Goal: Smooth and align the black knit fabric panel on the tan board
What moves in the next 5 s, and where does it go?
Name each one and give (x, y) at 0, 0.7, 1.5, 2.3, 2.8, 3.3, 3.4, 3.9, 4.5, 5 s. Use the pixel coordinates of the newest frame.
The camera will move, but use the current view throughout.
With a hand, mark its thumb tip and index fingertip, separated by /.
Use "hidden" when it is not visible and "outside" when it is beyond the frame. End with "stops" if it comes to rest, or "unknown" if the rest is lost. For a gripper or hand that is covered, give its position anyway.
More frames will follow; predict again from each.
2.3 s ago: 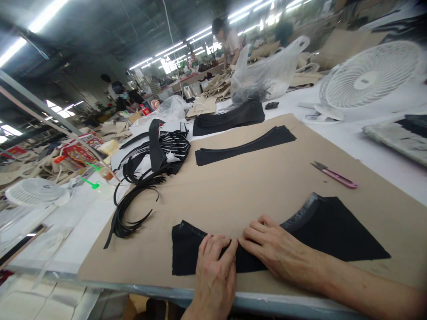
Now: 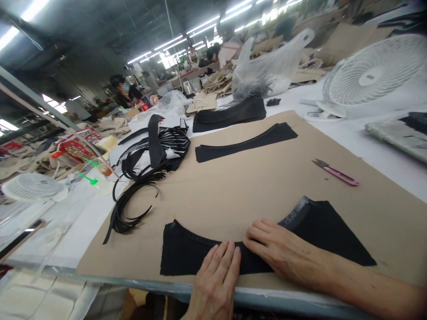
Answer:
black curved knit fabric panel: (258, 256) (257, 257) (262, 256) (266, 260) (272, 265) stops
left hand: (227, 278)/(241, 252) (224, 265)/(237, 242) (249, 248)/(260, 242) (250, 271)/(258, 248) (267, 256)/(285, 246) (272, 254)/(287, 248) (270, 266)/(285, 247) (266, 270)/(278, 244) (290, 250)/(308, 253) (295, 267)/(303, 248)
right hand: (258, 249)/(249, 252) (256, 250)/(249, 251) (274, 243)/(269, 241) (283, 245)/(275, 242) (293, 254)/(286, 247) (299, 249)/(296, 255) (303, 250)/(299, 257) (311, 249)/(304, 250) (319, 250)/(318, 250) (333, 253)/(315, 247)

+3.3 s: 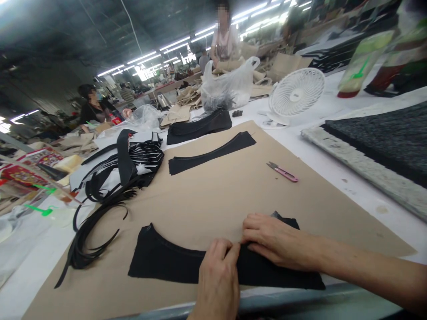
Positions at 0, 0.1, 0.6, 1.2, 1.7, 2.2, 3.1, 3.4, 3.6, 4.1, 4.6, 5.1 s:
left hand: (230, 257)/(244, 247) (230, 269)/(241, 247) (226, 273)/(234, 246) (244, 250)/(260, 248) (249, 265)/(255, 245) (257, 248)/(273, 236) (265, 244)/(276, 233) (269, 246)/(281, 234) (266, 250)/(276, 232) (268, 249)/(279, 231) (267, 249)/(280, 231) (269, 256)/(280, 229)
right hand: (251, 246)/(249, 253) (253, 247)/(252, 254) (260, 245)/(255, 247) (266, 244)/(265, 244) (275, 244)/(263, 242) (281, 239)/(276, 237) (287, 235)/(284, 233) (288, 233)/(284, 233) (291, 231)/(288, 235) (297, 229)/(289, 234) (296, 228)/(290, 234) (300, 222)/(285, 226)

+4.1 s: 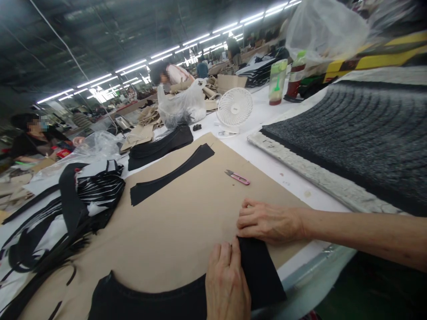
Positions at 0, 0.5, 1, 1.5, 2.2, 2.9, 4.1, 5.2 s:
black curved knit fabric panel: (197, 299) (197, 298) (198, 295) (197, 296) (196, 296) (189, 306) (195, 305) (190, 300)
left hand: (230, 262)/(237, 239) (229, 262)/(238, 238) (232, 269)/(238, 237) (234, 268)/(241, 235) (238, 260)/(243, 235) (223, 263)/(222, 240) (224, 288)/(225, 260) (151, 317)/(164, 287)
right hand: (247, 234)/(244, 241) (246, 233)/(244, 240) (248, 226)/(239, 233) (252, 225)/(242, 234) (265, 232)/(243, 231) (258, 235)/(234, 231) (250, 258)/(225, 261) (201, 299)/(171, 300)

